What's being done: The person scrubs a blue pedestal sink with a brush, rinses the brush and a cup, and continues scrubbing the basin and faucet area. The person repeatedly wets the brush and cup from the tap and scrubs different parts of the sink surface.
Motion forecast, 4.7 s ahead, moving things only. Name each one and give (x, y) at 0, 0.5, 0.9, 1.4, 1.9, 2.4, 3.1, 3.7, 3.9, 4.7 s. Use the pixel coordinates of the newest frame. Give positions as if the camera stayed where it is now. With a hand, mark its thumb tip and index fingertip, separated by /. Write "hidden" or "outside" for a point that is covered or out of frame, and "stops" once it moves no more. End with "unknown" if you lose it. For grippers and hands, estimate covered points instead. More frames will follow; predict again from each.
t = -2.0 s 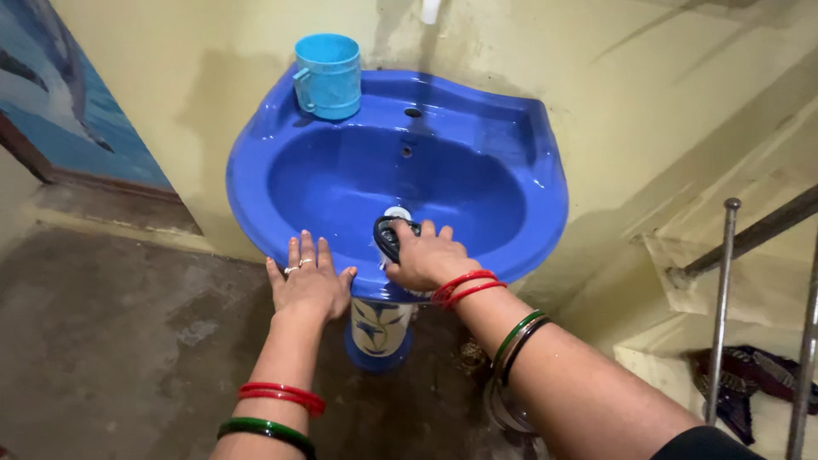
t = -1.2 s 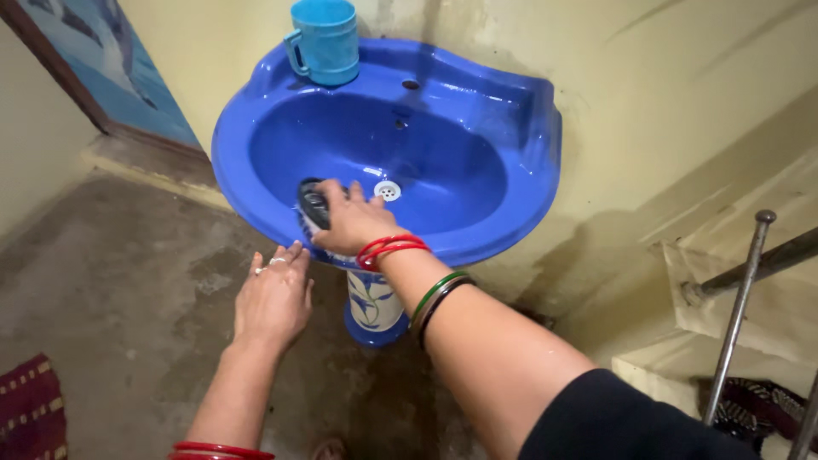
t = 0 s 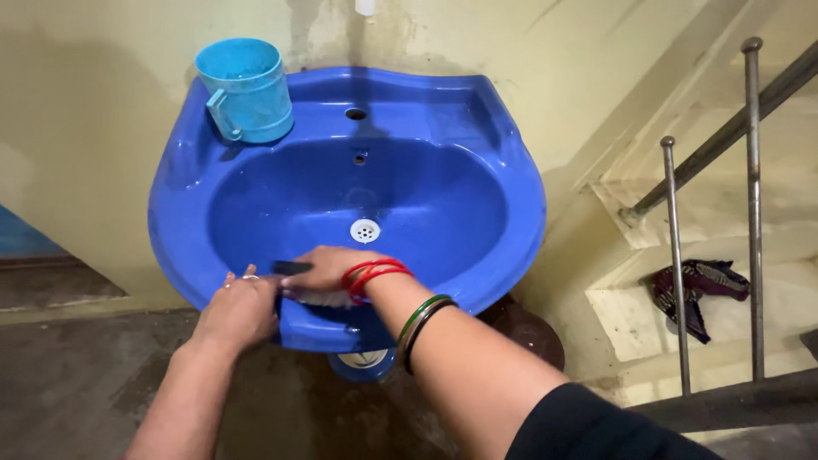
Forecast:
black scrub brush with white bristles: (313, 284) (369, 275) (384, 251) (329, 252) (339, 236) (354, 219) (265, 252) (265, 255) (295, 267) (256, 254)
left hand: (271, 311)/(276, 285) (303, 272)/(284, 247) (320, 250)/(304, 224) (332, 239)/(312, 218) (315, 243)/(293, 223) (311, 248)/(290, 229) (255, 273)/(242, 237) (208, 282)/(201, 254) (214, 281)/(205, 257) (213, 293)/(221, 272)
right hand: (294, 289)/(311, 286) (356, 288)/(365, 274) (389, 266)/(397, 258) (339, 272)/(337, 258) (361, 260)/(348, 245) (359, 231)/(356, 228) (287, 278)/(256, 250) (261, 260)/(248, 238) (288, 270)/(279, 257) (239, 248)/(247, 247)

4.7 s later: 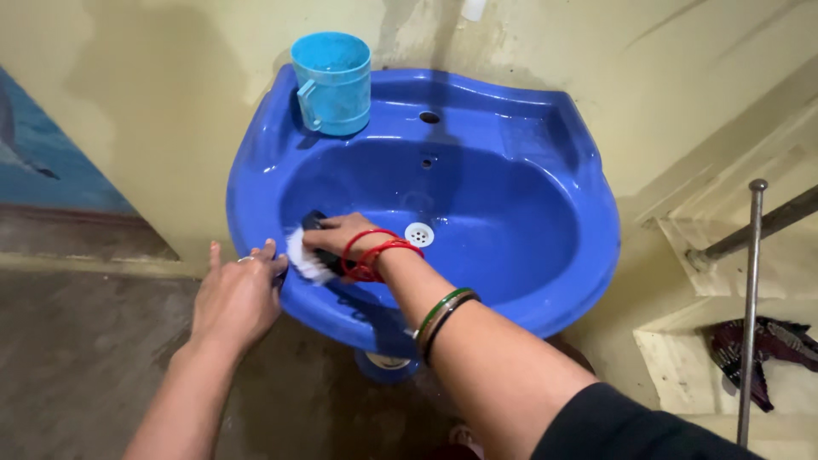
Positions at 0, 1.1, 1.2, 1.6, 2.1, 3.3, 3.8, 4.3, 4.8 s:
black scrub brush with white bristles: (317, 249) (469, 272) (504, 261) (469, 271) (453, 269) (400, 262) (432, 268) (457, 277) (542, 255)
left hand: (273, 281)/(283, 261) (384, 349)/(380, 296) (400, 356)/(393, 299) (409, 366)/(410, 297) (336, 357)/(341, 287) (290, 311)/(317, 257) (350, 320)/(366, 279) (445, 345)/(420, 296) (500, 340)/(475, 287)
right hand: (305, 241)/(309, 240) (470, 315)/(463, 259) (501, 301)/(497, 245) (472, 323)/(466, 261) (444, 319)/(452, 255) (376, 307)/(406, 247) (415, 316)/(433, 253) (458, 333)/(453, 265) (539, 304)/(541, 241)

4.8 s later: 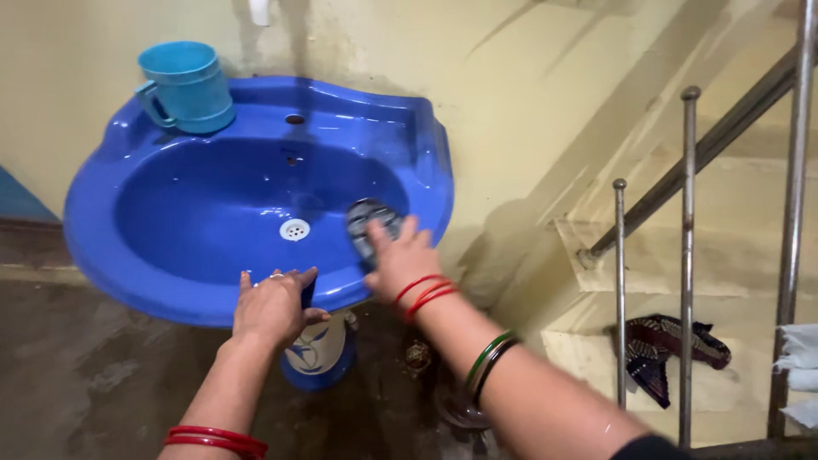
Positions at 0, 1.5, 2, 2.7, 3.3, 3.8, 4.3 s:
black scrub brush with white bristles: (374, 233) (357, 224) (334, 246) (212, 279) (320, 254) (340, 176) (310, 181)
left hand: (330, 319)/(314, 267) (299, 278)/(309, 277) (187, 240)/(200, 233) (162, 265)/(178, 231) (219, 172)/(232, 130) (239, 138)/(240, 119) (219, 141)/(223, 122)
right hand: (370, 282)/(374, 219) (361, 268)/(353, 217) (348, 261)/(335, 239) (201, 285)/(221, 263) (339, 272)/(325, 232) (347, 173)/(352, 174) (324, 180)/(330, 183)

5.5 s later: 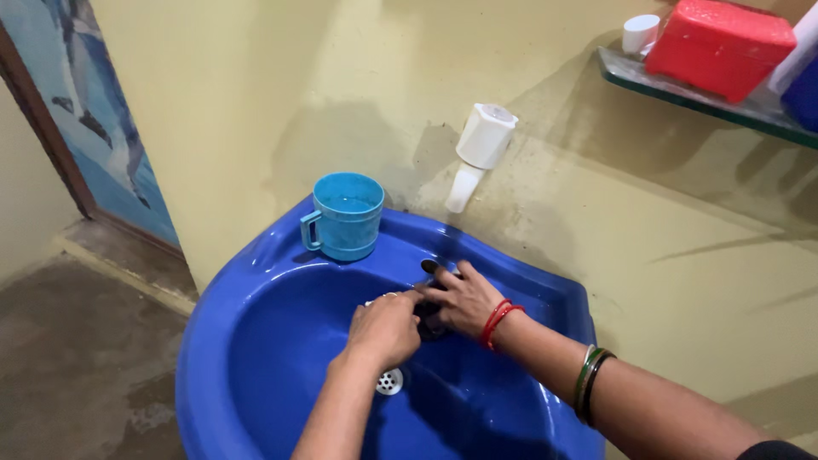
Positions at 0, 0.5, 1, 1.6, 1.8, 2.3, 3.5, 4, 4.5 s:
black scrub brush with white bristles: (433, 317) (433, 321) (424, 305) (437, 330) (423, 335) (418, 319) (431, 329) (459, 295) (453, 286)
left hand: (413, 319)/(417, 302) (413, 326)/(418, 310) (405, 323)/(415, 291) (408, 318)/(409, 292) (402, 324)/(405, 296) (380, 335)/(377, 309) (383, 343)/(386, 315) (389, 328)/(392, 301) (376, 320)/(382, 292)
right hand: (448, 320)/(439, 323) (445, 329)/(438, 330) (418, 339)/(411, 324) (435, 361)/(431, 358) (432, 354)/(424, 353) (433, 328)/(429, 330) (453, 346)/(428, 340) (443, 316)/(456, 278) (449, 302)/(446, 275)

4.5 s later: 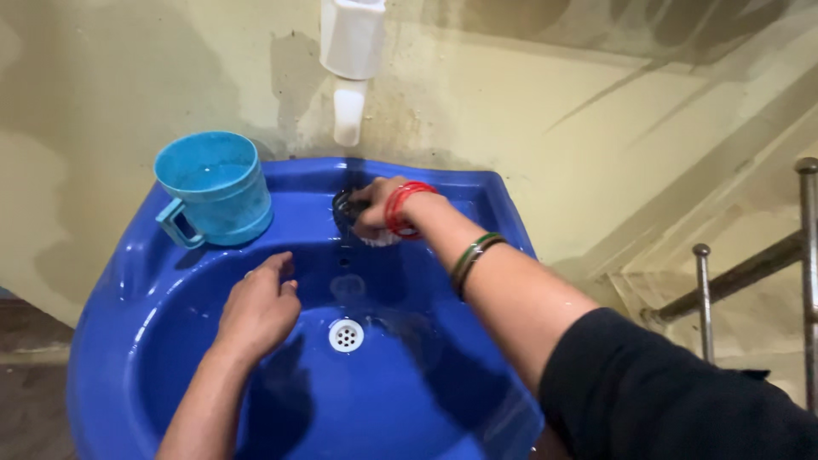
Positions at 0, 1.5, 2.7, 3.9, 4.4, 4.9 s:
black scrub brush with white bristles: (363, 218) (365, 261) (421, 326) (366, 408) (287, 402) (381, 401)
left hand: (289, 283)/(286, 251) (311, 267)/(303, 239) (353, 315)/(337, 285) outside/(225, 419) outside/(228, 431) outside/(263, 436)
right hand: (363, 237)/(352, 208) (392, 254)/(370, 272) (458, 351)/(414, 316) (326, 426)/(354, 375) (257, 454)/(301, 369) (352, 422)/(394, 357)

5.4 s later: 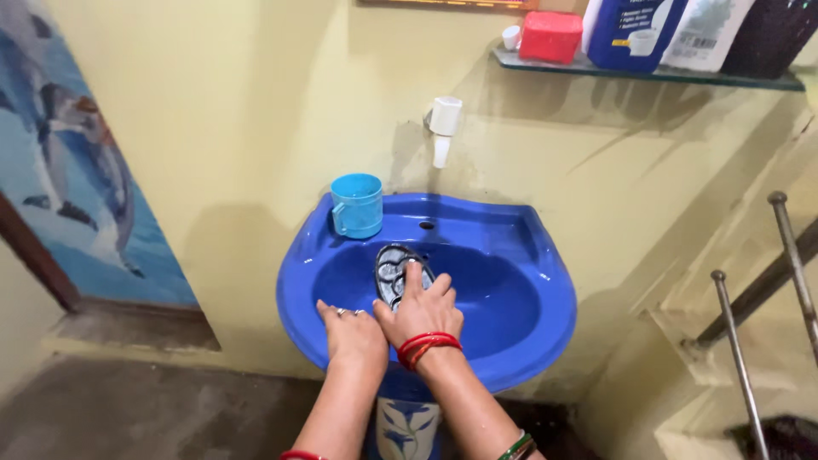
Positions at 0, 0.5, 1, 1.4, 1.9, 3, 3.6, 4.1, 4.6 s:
black scrub brush with white bristles: (400, 276) (405, 269) (426, 271) (446, 276) (453, 313) (401, 306) (492, 324) (494, 324) (455, 330)
light blue plastic mug: (357, 206) (357, 206) (357, 206) (357, 206) (380, 215) (384, 216) (413, 261) (457, 336) (451, 344)
left hand: (370, 338)/(361, 318) (359, 286)/(374, 278) (347, 251)/(362, 242) (372, 224)/(387, 221) (386, 246)/(405, 213) (393, 244)/(386, 233) (424, 289)/(421, 271) (460, 364)/(456, 338) (439, 363)/(453, 299)
right hand: (375, 305)/(413, 266) (380, 282)/(423, 268) (427, 247)/(443, 274) (466, 258)/(444, 268) (466, 299)/(465, 325) (425, 295)/(396, 304) (497, 303)/(499, 323) (476, 322)/(518, 318) (445, 329)/(471, 324)

